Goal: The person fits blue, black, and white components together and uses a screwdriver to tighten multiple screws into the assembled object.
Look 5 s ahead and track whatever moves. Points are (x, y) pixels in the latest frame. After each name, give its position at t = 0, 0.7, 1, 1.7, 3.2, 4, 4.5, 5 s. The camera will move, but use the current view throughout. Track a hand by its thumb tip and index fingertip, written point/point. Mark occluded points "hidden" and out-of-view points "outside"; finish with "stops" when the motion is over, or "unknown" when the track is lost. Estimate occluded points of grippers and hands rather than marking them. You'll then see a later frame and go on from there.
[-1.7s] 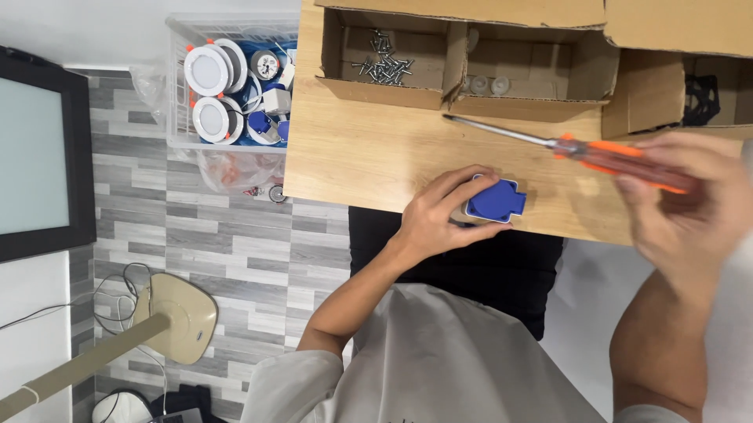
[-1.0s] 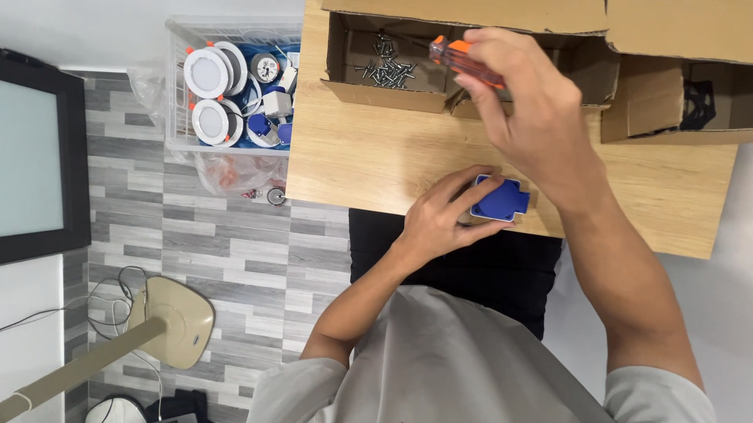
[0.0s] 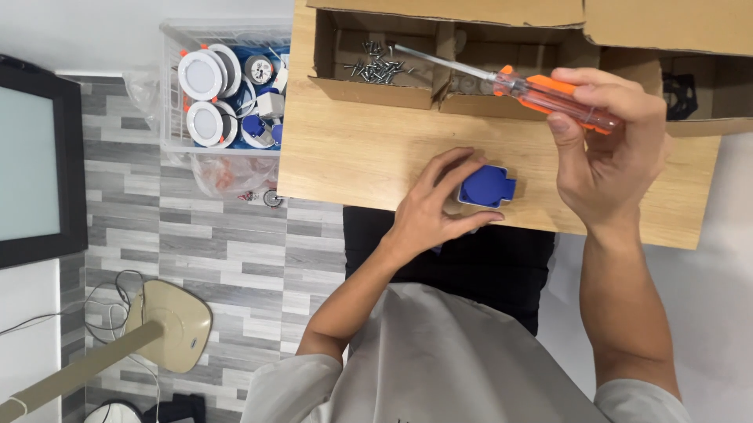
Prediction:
orange-handled screwdriver: (511, 83) (583, 162) (574, 185) (609, 197) (624, 137) (619, 135) (608, 142) (612, 160)
small silver screw: (392, 49) (420, 125) (423, 153) (449, 186) (532, 177) (537, 176) (533, 176) (545, 178)
left hand: (499, 219)/(482, 160) (429, 146)/(416, 114) (428, 159)/(425, 147) (446, 186)/(447, 182) (514, 221)/(502, 156) (509, 215)/(498, 162) stops
right hand: (563, 112)/(588, 94) (673, 192)/(697, 171) (655, 212)/(682, 195) (693, 215)/(737, 188) (627, 149)/(687, 51) (608, 151)/(659, 52) (575, 160)/(643, 73) (530, 169)/(608, 108)

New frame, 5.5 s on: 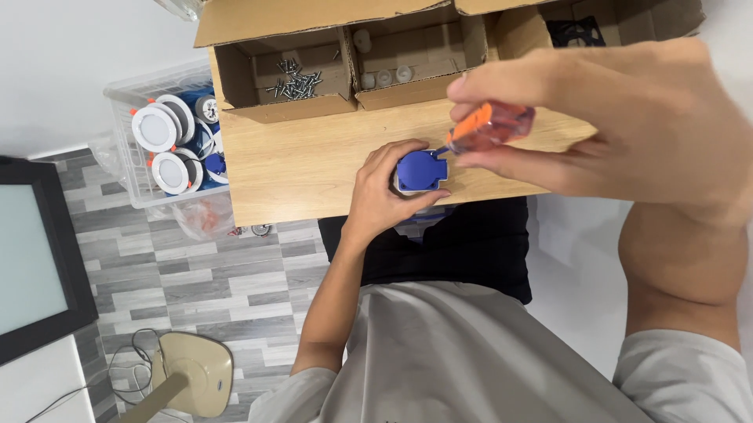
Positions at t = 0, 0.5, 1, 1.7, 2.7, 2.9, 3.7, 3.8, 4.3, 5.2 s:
orange-handled screwdriver: (476, 129) (472, 132) (470, 129) (465, 130) (467, 137) (472, 138) (454, 145) (464, 141) (453, 129) (460, 134)
right hand: (465, 129)/(464, 95) (401, 160)/(454, 96) (480, 139)/(441, 93) (418, 162)/(438, 79) (438, 165)/(440, 99) (487, 159)/(412, 89) (419, 161)/(424, 105) (451, 163)/(412, 119) (413, 149)/(436, 89) (419, 154)/(431, 93)

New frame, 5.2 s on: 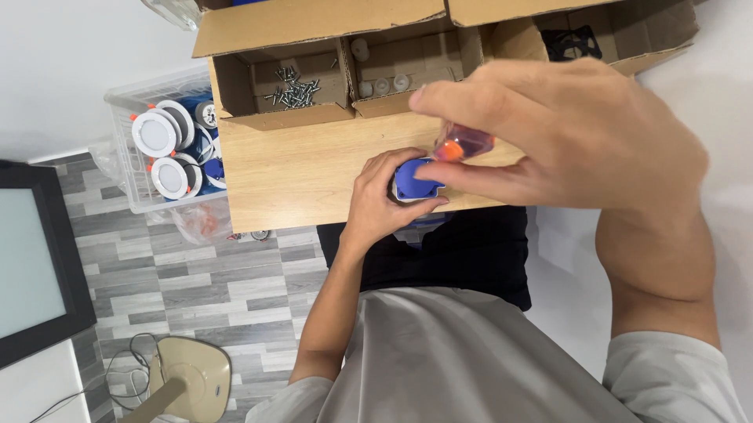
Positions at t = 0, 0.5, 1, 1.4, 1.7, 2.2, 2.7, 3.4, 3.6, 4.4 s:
orange-handled screwdriver: (456, 145) (463, 145) (460, 143) (453, 149) (451, 151) (443, 151) (459, 104) (334, 64) (360, 70) (499, 212)
small silver screw: hidden hidden hidden hidden hidden hidden hidden (278, 69) (266, 79) (366, 197)
left hand: (448, 201)/(422, 155) (448, 201)/(423, 155) (448, 202)/(423, 154) (448, 202)/(422, 154) (449, 203)/(422, 156) (444, 192)/(417, 158) (442, 195)/(413, 157) (438, 200)/(409, 158) (437, 206)/(407, 153) (371, 201)/(359, 189)
right hand: (416, 164)/(427, 104) (476, 157)/(408, 107) (436, 168)/(430, 124) (476, 140)/(416, 124) (452, 154)/(424, 128) (405, 162)/(441, 107) (491, 121)/(511, 77) (351, 77)/(358, 44) (386, 76)/(408, 44) (545, 221)/(582, 211)

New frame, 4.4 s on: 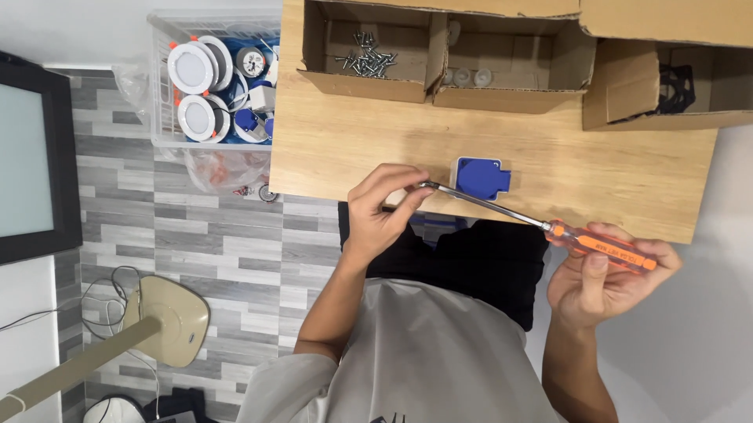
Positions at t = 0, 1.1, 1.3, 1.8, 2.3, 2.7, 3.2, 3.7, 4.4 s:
orange-handled screwdriver: (551, 229) (532, 240) (531, 242) (614, 261) (630, 213) (611, 203) (592, 207) (595, 199) (596, 196)
small silver screw: (422, 183) (402, 191) (404, 192) (452, 232) (495, 203) stops
left hand: (431, 188)/(424, 173) (405, 195)/(406, 187) (406, 197)/(411, 189) (451, 237)/(454, 226) (482, 212)/(469, 171) (486, 210)/(470, 158) (481, 201)/(469, 157) stops
right hand: (600, 249)/(641, 249) (572, 266)/(609, 258) (567, 267)/(607, 263) (673, 279)/(725, 255) (698, 226)/(698, 184) (657, 214)/(700, 162) (558, 243)/(675, 172) (600, 225)/(680, 145) (607, 220)/(663, 149)

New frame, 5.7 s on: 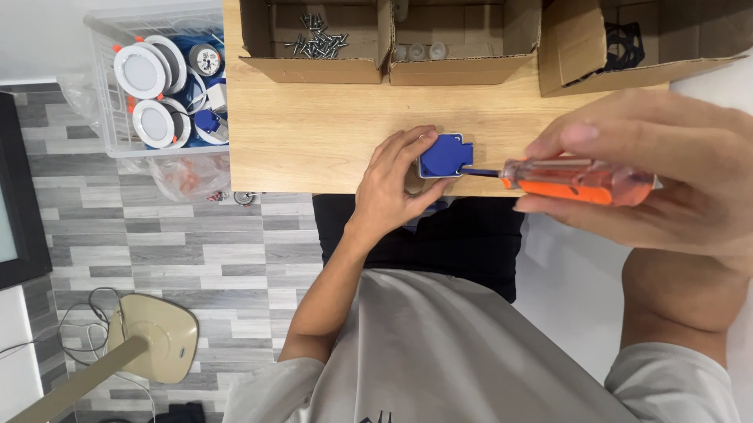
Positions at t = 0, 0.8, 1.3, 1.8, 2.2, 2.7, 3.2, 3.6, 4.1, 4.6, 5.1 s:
orange-handled screwdriver: (544, 179) (541, 182) (535, 174) (541, 177) (539, 172) (538, 183) (534, 179) (532, 182) (531, 184) (521, 184) (528, 184)
right hand: (534, 207)/(565, 126) (566, 197)/(555, 162) (487, 194)/(549, 137) (573, 190)/(554, 143) (510, 188)/(555, 132) (564, 192)/(541, 153) (492, 183)/(543, 138) (506, 205)/(539, 148) (521, 212)/(535, 146) (466, 201)/(524, 149) (514, 210)/(530, 145)

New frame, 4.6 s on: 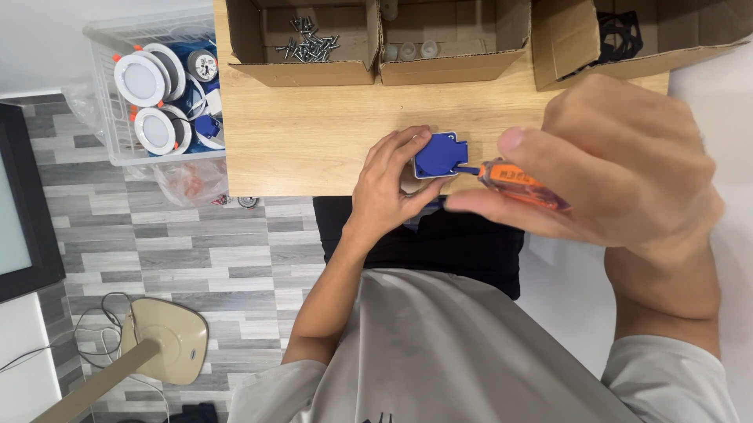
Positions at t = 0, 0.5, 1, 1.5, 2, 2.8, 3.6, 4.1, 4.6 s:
orange-handled screwdriver: (509, 180) (517, 180) (502, 186) (513, 176) (506, 194) (510, 157) (442, 38) (367, 19) (363, 22)
blue and white socket assembly: (440, 155) (440, 156) (442, 156) (441, 157) (440, 156) (432, 156) (425, 146) (429, 134) (428, 136)
left hand: (449, 178)/(425, 136) (450, 179)/(427, 137) (451, 179)/(427, 137) (450, 179)/(426, 137) (450, 180)/(426, 138) (452, 173)/(414, 146) (433, 168)/(420, 122) (429, 160)/(422, 121) (428, 162)/(423, 124)
right hand: (456, 198)/(511, 144) (504, 207)/(517, 140) (480, 209)/(492, 150) (494, 206)/(518, 141) (540, 197)/(513, 179) (508, 162)/(566, 113) (497, 48)/(544, 10) (400, 36)/(412, 7) (398, 38)/(409, 10)

